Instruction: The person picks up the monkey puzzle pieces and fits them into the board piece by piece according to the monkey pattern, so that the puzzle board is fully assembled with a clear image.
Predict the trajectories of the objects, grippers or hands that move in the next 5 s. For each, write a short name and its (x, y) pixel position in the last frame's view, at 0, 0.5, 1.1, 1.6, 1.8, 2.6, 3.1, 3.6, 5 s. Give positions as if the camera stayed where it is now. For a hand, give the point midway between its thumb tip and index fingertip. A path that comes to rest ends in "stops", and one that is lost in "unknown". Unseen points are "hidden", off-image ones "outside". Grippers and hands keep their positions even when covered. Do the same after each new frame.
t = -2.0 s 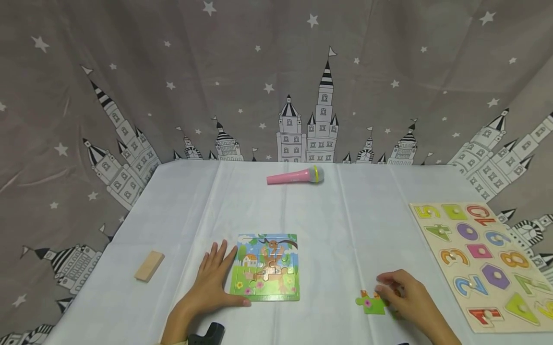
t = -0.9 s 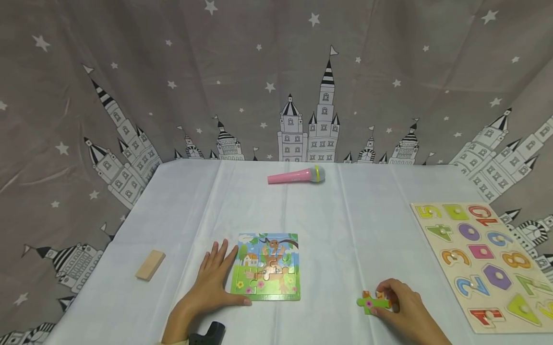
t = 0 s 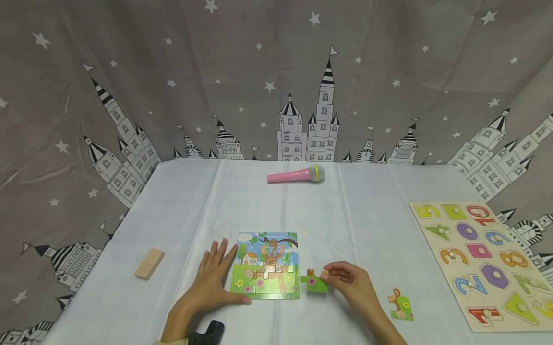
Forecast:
green jigsaw piece with pink flower: (315, 283) (276, 281) (263, 282) stops
right hand: (312, 272) (271, 268) (257, 271) (259, 276) (259, 276) (256, 288) (250, 295) (249, 297) (251, 301)

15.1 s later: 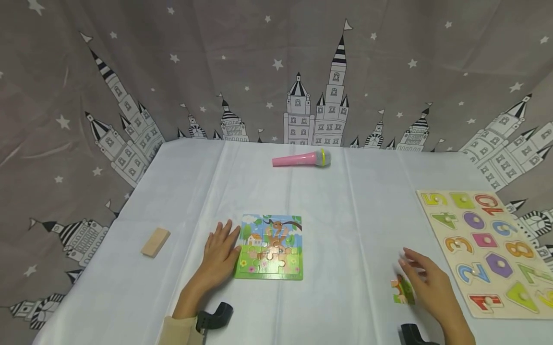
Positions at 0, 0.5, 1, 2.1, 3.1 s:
green jigsaw corner piece with yellow flower: (402, 290) (402, 290) (403, 291) (407, 294) (329, 263)
right hand: (388, 252) (395, 269) (390, 281) (382, 290) (317, 256)

